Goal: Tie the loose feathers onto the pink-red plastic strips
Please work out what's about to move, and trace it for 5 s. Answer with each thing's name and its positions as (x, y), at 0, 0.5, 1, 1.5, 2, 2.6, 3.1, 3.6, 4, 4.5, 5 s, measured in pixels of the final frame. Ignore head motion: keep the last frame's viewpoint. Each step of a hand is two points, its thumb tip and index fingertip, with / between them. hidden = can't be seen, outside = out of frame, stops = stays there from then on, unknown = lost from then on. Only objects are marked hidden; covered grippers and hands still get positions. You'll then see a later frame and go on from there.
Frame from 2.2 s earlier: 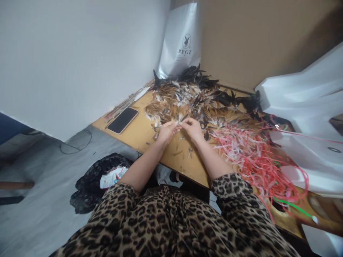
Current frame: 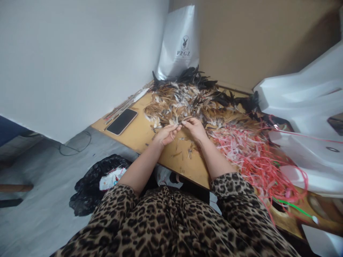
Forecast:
small bunch of brown feathers: (177, 119) (177, 118) (179, 118) (179, 118) (182, 116) (190, 122) (198, 126) (199, 129) (194, 130) (193, 134) (194, 131)
left hand: (177, 126)/(179, 125) (177, 125)/(179, 124) (179, 124)/(180, 124) (179, 125)/(179, 126) (181, 126)/(182, 128) (187, 133)/(187, 134) (193, 139)/(192, 142) (196, 142)/(196, 143) (187, 133)/(188, 132) (191, 136)/(191, 135) (190, 135)/(192, 133)
right hand: (183, 122)/(183, 122) (183, 121)/(183, 122) (183, 121)/(184, 124) (181, 122)/(182, 124) (181, 123)/(182, 125) (185, 130)/(187, 131) (192, 135)/(194, 137) (194, 137)/(196, 137) (191, 140)/(192, 135) stops

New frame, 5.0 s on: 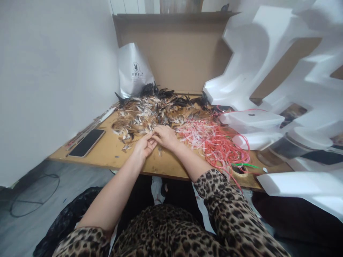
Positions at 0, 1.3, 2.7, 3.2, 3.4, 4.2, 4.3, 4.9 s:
small bunch of brown feathers: (154, 129) (154, 115) (150, 114) stops
left hand: (153, 134)/(153, 132) (155, 121)/(156, 121) (152, 121)/(152, 119) stops
right hand: (152, 137)/(154, 135) (187, 109)/(188, 111) (190, 118)/(192, 118) (173, 126)/(171, 126) (171, 127)/(167, 127) (189, 139)/(188, 139) (189, 134)/(189, 136) (185, 142)/(183, 139)

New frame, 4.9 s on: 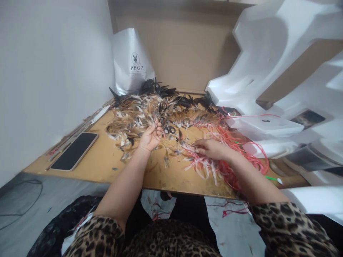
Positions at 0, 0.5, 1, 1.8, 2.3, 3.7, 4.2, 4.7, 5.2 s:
small bunch of brown feathers: (157, 116) (157, 118) (157, 117) (160, 119) (164, 118) (160, 116) (169, 123) (174, 125) (174, 126)
left hand: (156, 125)/(157, 121) (155, 125)/(156, 123) (157, 125)/(157, 123) (162, 127)/(164, 126) (166, 130)/(167, 131) (161, 126)/(164, 126) (168, 132)/(170, 134) (173, 135)/(171, 139) (170, 135)/(169, 140)
right hand: (196, 152)/(193, 147) (201, 140)/(199, 137) (193, 140)/(191, 139) (168, 134)/(168, 134) (169, 129)/(167, 128) (175, 132)/(175, 133) (174, 131)/(176, 133) (177, 131)/(175, 132) (177, 131)/(178, 134)

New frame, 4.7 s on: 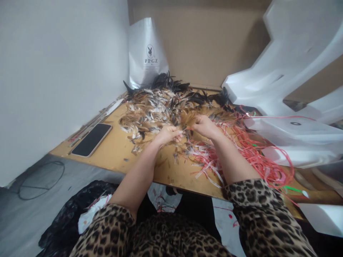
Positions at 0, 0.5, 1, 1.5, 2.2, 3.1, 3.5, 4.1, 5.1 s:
small bunch of brown feathers: (187, 121) (187, 122) (190, 132) (194, 131) (181, 122) (181, 122) (187, 130) (180, 124) (183, 119)
left hand: (185, 132)/(182, 136) (181, 131)/(180, 136) (189, 143)/(185, 148) (191, 137)/(188, 142) (178, 130)/(179, 133) (179, 128)/(179, 130) (185, 140)/(184, 143) (179, 132)/(180, 135) (183, 132)/(184, 134)
right hand: (189, 127)/(187, 129) (189, 128)/(190, 131) (185, 134)/(185, 135) (187, 128)/(188, 129) (182, 131)/(182, 134) (181, 131)/(180, 134) (184, 134)/(185, 135) (180, 133)/(181, 136) (182, 128)/(187, 132)

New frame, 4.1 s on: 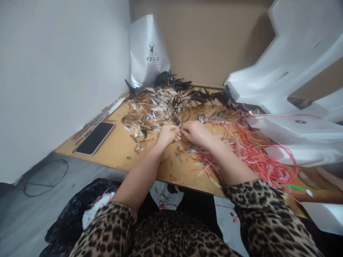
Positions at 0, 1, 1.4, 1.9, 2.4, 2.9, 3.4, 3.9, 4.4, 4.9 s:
right hand: (183, 131)/(183, 135) (185, 127)/(190, 130) (189, 125)/(198, 128) (184, 129)/(192, 130) (188, 134)/(190, 136) (187, 126)/(186, 126) (186, 130)/(184, 132) (186, 131)/(185, 133) (184, 133)/(183, 130) (185, 132)/(184, 133)

